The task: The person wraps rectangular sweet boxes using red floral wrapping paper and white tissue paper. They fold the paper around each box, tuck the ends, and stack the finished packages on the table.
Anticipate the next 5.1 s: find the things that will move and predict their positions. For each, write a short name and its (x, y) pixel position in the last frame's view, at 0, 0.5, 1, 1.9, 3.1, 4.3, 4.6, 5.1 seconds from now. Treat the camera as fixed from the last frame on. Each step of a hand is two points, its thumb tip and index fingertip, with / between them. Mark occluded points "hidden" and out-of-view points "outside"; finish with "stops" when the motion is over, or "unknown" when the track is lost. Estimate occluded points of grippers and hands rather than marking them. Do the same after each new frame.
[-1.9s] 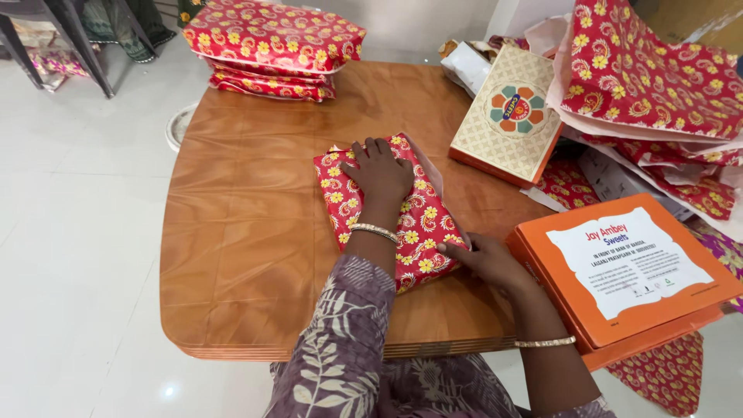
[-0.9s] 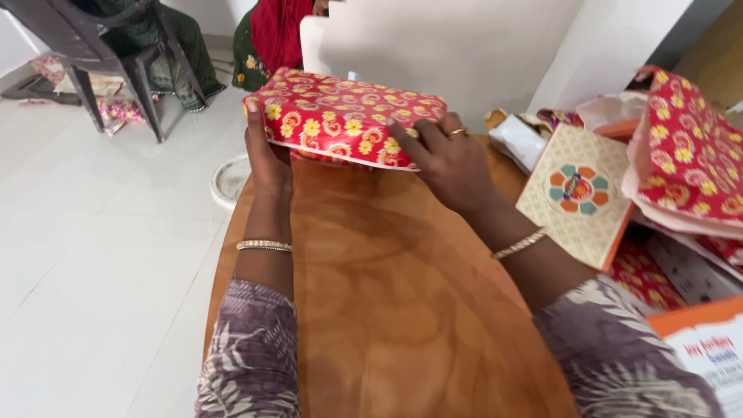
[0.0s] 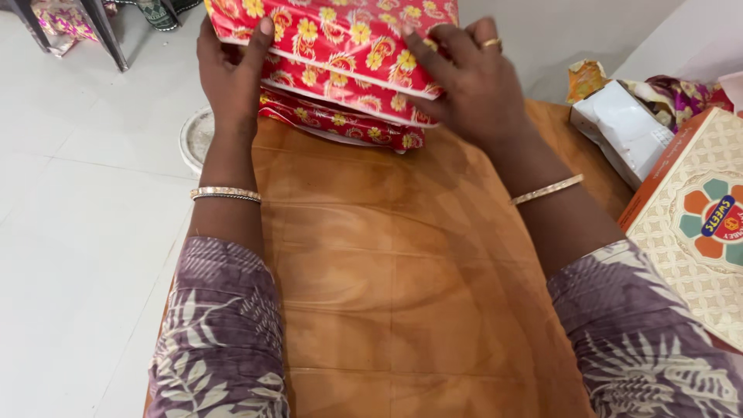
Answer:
red floral wrapped package: (334, 29) (333, 21) (358, 22) (387, 28) stops
red floral wrapping paper sheet: outside outside outside outside outside (441, 268) (435, 263) (435, 286)
left hand: (263, 25)/(223, 5) (266, 35)/(226, 13) (290, 42)/(242, 12) (486, 222)/(485, 129) outside outside outside outside
right hand: (413, 98)/(410, 40) (406, 107)/(404, 35) (438, 84)/(440, 15) (540, 221)/(523, 143) outside (546, 150)/(522, 99) (526, 226)/(575, 163) outside/(468, 382)

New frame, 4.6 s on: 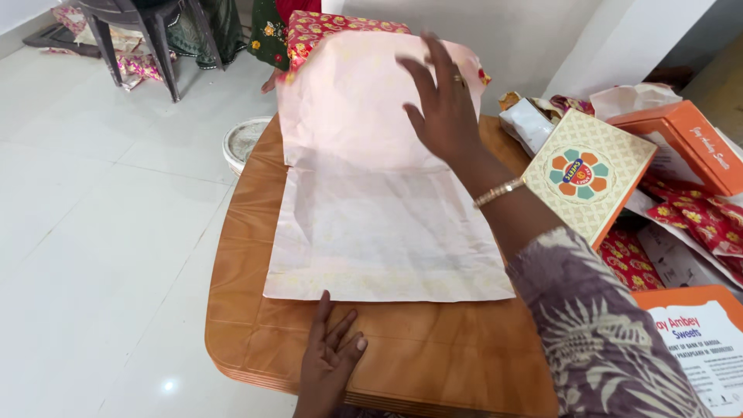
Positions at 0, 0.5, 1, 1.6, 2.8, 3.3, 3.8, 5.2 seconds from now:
red floral wrapping paper sheet: (383, 174) (386, 193) (395, 229) (390, 228) (388, 204) (403, 214) (393, 246) (393, 228)
cream and orange sweet box: (578, 176) (578, 176) (578, 176) (562, 181) (405, 244) (406, 259) (404, 274) (404, 274)
left hand: (361, 340)/(323, 292) (364, 356)/(310, 313) (393, 375)/(380, 337) (392, 371)/(381, 335) (392, 369)/(378, 343) (376, 366)/(372, 362) (381, 384)/(369, 384) (411, 370)/(412, 344)
right hand: (405, 112)/(401, 64) (415, 308)/(405, 249) (528, 200)/(544, 183) (578, 205)/(589, 206) (428, 301)/(416, 279) (436, 329)/(419, 306) (489, 410)/(487, 365) (493, 304)/(476, 263)

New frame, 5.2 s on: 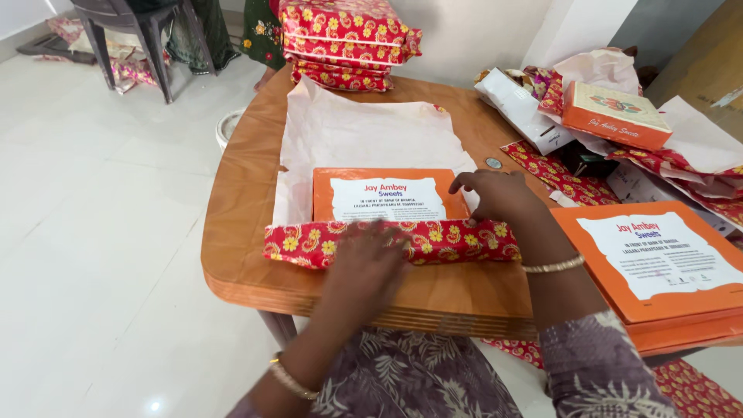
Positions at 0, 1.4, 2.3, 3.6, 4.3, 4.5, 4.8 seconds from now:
red floral wrapping paper sheet: (377, 157) (382, 147) (358, 156) (371, 178) (365, 182) stops
left hand: (397, 263)/(397, 238) (420, 252)/(421, 230) (395, 208)/(397, 192) (383, 226)/(371, 167) (375, 229)/(342, 163) (364, 225)/(341, 166) (345, 222)/(336, 179)
right hand: (473, 227)/(456, 192) (466, 138)/(465, 127) (464, 189)/(450, 182) (463, 205)/(464, 189) (415, 200)/(422, 155) (431, 222)/(423, 160) (430, 223)/(416, 170)

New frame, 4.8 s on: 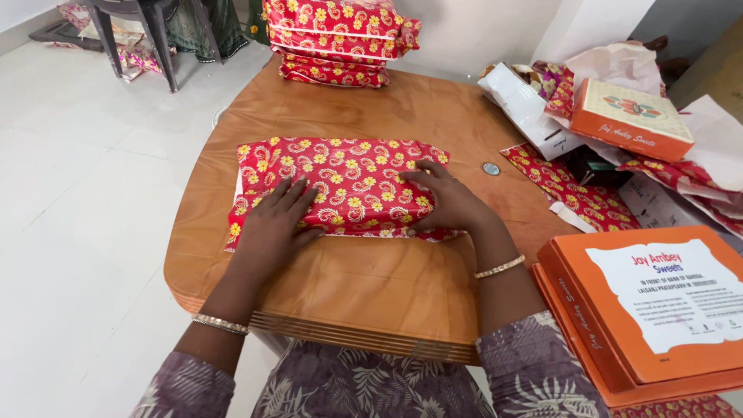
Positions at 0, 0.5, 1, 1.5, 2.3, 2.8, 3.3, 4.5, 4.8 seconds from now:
red floral wrapping paper sheet: (346, 187) (329, 177) (306, 90) (338, 164) (335, 174) stops
left hand: (323, 234)/(313, 187) (307, 226)/(301, 181) (279, 96)/(295, 54) (370, 142)/(382, 126) (372, 167)/(380, 159) (393, 223)/(390, 209) (390, 247)/(388, 242) (366, 266)/(362, 244) (330, 271)/(312, 241)
right hand: (417, 236)/(403, 177) (404, 211)/(402, 166) (393, 177)/(409, 140) (401, 168)/(388, 177) (415, 185)/(412, 182) (409, 213)/(403, 201) (409, 218)/(405, 199) (404, 224)/(403, 197) (397, 227)/(400, 199)

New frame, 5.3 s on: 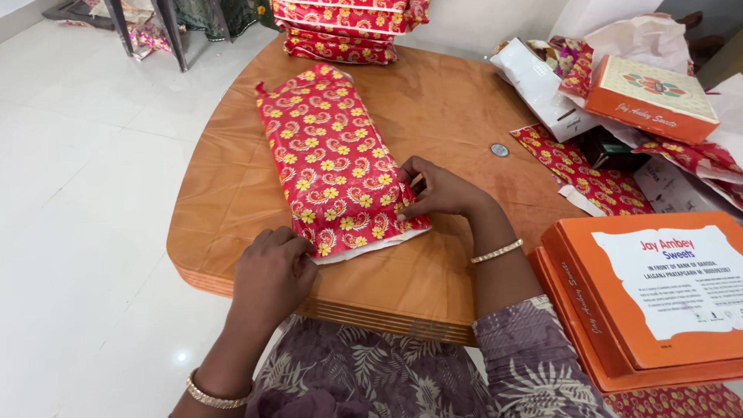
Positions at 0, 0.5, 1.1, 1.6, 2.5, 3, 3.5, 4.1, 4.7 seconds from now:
red floral wrapping paper sheet: (334, 160) (331, 165) (361, 143) (356, 139) (353, 137) (355, 138) (355, 138) (354, 134) (355, 131)
left hand: (310, 262)/(308, 254) (339, 228)/(330, 186) (352, 199)/(364, 161) (372, 212)/(400, 203) (308, 217)/(326, 205) (320, 210)/(333, 201) (332, 209)/(339, 202) (334, 215)/(344, 198) (342, 223)/(341, 206)
right hand: (404, 217)/(401, 182) (414, 205)/(402, 183) (429, 197)/(414, 162) (418, 191)/(414, 171) (433, 205)/(411, 194) (415, 194)/(403, 190) (410, 198)/(399, 193) (404, 204)/(404, 191) (407, 213)/(402, 197)

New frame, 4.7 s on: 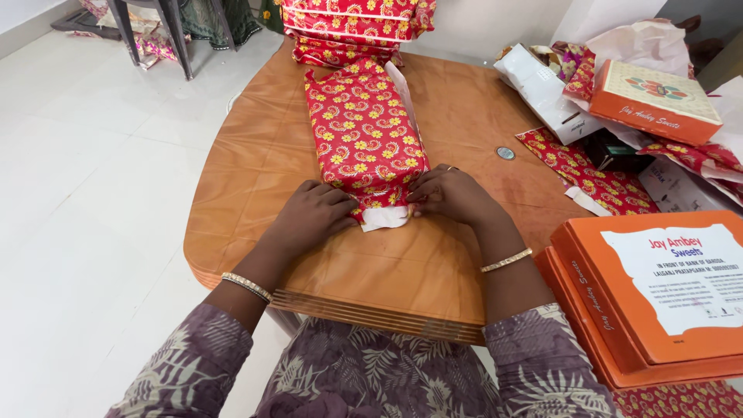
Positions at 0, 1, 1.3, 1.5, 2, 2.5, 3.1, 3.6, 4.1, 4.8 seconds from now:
red floral wrapping paper sheet: (366, 134) (353, 130) (355, 135) (356, 133) (360, 137) (355, 137) (400, 173) (401, 172) (397, 169) (399, 200)
left hand: (354, 223)/(352, 207) (344, 201)/(347, 190) (346, 196)/(348, 187) (350, 190)/(345, 183) (356, 181)/(347, 183) (348, 177)/(310, 146) (399, 230)/(376, 177) (427, 268)/(445, 239) (424, 266)/(438, 247) (395, 193)/(402, 177)
right hand: (416, 214)/(411, 198) (413, 189)/(416, 181) (410, 182)/(414, 177) (408, 180)/(413, 180) (404, 178)/(417, 180) (397, 170)/(419, 147) (455, 218)/(467, 185) (462, 224)/(473, 186) (424, 129)/(444, 113) (421, 122)/(434, 129)

